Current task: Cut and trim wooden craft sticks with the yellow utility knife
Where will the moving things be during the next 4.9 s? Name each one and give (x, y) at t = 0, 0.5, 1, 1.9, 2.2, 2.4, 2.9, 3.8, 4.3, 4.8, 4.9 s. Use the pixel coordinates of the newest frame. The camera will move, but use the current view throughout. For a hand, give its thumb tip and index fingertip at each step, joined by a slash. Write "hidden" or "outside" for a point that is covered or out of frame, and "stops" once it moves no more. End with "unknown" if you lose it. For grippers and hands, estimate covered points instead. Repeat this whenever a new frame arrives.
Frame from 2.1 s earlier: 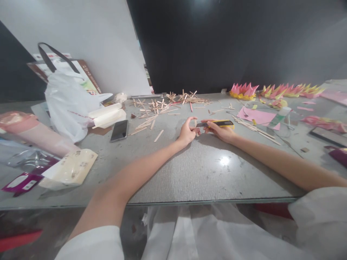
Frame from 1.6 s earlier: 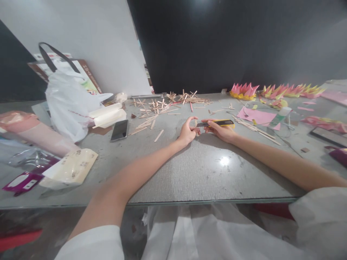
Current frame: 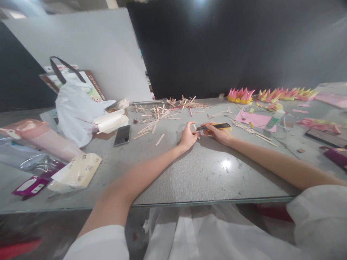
left hand: (198, 134)/(196, 124) (198, 134)/(196, 123) (196, 131)/(194, 126) (195, 133)/(198, 131) (195, 133)/(198, 131) (196, 133)/(199, 132) (195, 133)/(199, 131) (197, 137)/(198, 130) (196, 133)/(196, 128) (200, 130)/(200, 130) (201, 131)/(202, 130)

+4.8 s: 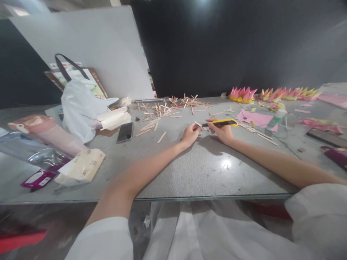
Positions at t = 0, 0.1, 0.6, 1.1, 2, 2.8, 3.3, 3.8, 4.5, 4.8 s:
yellow and black utility knife: (221, 123) (221, 125) (217, 131) (214, 133) (213, 134) (211, 134) (212, 134) (212, 133) (216, 131) (217, 130)
right hand: (208, 123)/(206, 122) (208, 124)/(205, 123) (206, 129)/(203, 126) (205, 131)/(201, 128) (205, 132)/(201, 128) (204, 133)/(200, 128) (204, 132)/(201, 127) (205, 131)/(201, 127) (207, 129)/(203, 126) (208, 128)/(204, 125)

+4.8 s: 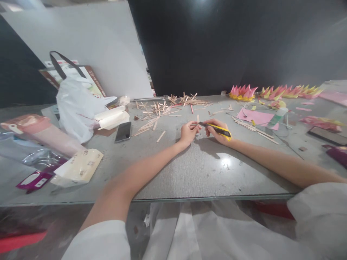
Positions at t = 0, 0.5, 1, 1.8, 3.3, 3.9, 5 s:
yellow and black utility knife: (217, 129) (217, 130) (216, 130) (218, 128) (218, 128) (208, 144) (204, 146)
wooden craft stick: (198, 121) (197, 123) (196, 122) (196, 122) (196, 122) (196, 139) (195, 136)
left hand: (200, 126)/(199, 126) (203, 127)/(199, 126) (203, 126)/(198, 126) (204, 126)/(198, 126) (200, 126)/(197, 126) (198, 144)/(195, 142) (195, 144)/(196, 142)
right hand: (208, 127)/(204, 125) (207, 127)/(204, 126) (207, 126)/(204, 125) (207, 124)/(205, 124) (209, 123)/(206, 120) (197, 141)/(200, 141) (199, 143)/(197, 141)

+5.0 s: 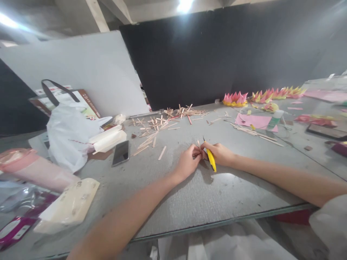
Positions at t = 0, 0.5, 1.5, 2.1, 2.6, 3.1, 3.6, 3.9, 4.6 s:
yellow and black utility knife: (210, 157) (209, 159) (207, 156) (209, 153) (212, 150) (215, 151) stops
wooden craft stick: (199, 147) (199, 149) (199, 148) (200, 147) (198, 144) (191, 141) stops
left hand: (201, 156)/(202, 154) (200, 157)/(201, 155) (201, 157)/(201, 155) (199, 156)/(201, 153) (202, 150)/(197, 151) (198, 145)/(193, 146) (198, 146)/(193, 147) (198, 146)/(193, 146) (198, 146)/(194, 142)
right hand: (204, 154)/(202, 152) (203, 156)/(203, 155) (204, 156)/(203, 154) (200, 150)/(202, 150) (202, 150)/(201, 147) (207, 149)/(201, 143) (206, 151)/(200, 146) stops

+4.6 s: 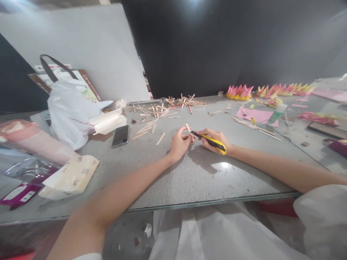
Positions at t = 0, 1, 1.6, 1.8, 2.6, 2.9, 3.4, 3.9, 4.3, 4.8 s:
yellow and black utility knife: (211, 142) (214, 133) (212, 152) (211, 142) (212, 136) (213, 137) (214, 136) (218, 127) (211, 139) (210, 144)
wooden craft stick: (189, 129) (189, 129) (190, 129) (191, 130) (194, 129) (195, 133) (196, 138) (193, 127) stops
left hand: (195, 135)/(191, 131) (196, 132)/(188, 130) (195, 132)/(189, 129) (197, 132)/(189, 130) (194, 131)/(195, 134) (191, 129)/(193, 138) (195, 131)/(196, 145) (192, 127)/(188, 140) (190, 126)/(186, 140) (189, 124)/(185, 140)
right hand: (203, 139)/(197, 135) (203, 130)/(201, 129) (204, 145)/(195, 140) (203, 141)/(196, 135) (202, 134)/(204, 136) (202, 137)/(205, 139) (203, 135)/(206, 138) (210, 125)/(208, 122) (203, 139)/(199, 132) (201, 142)/(196, 136)

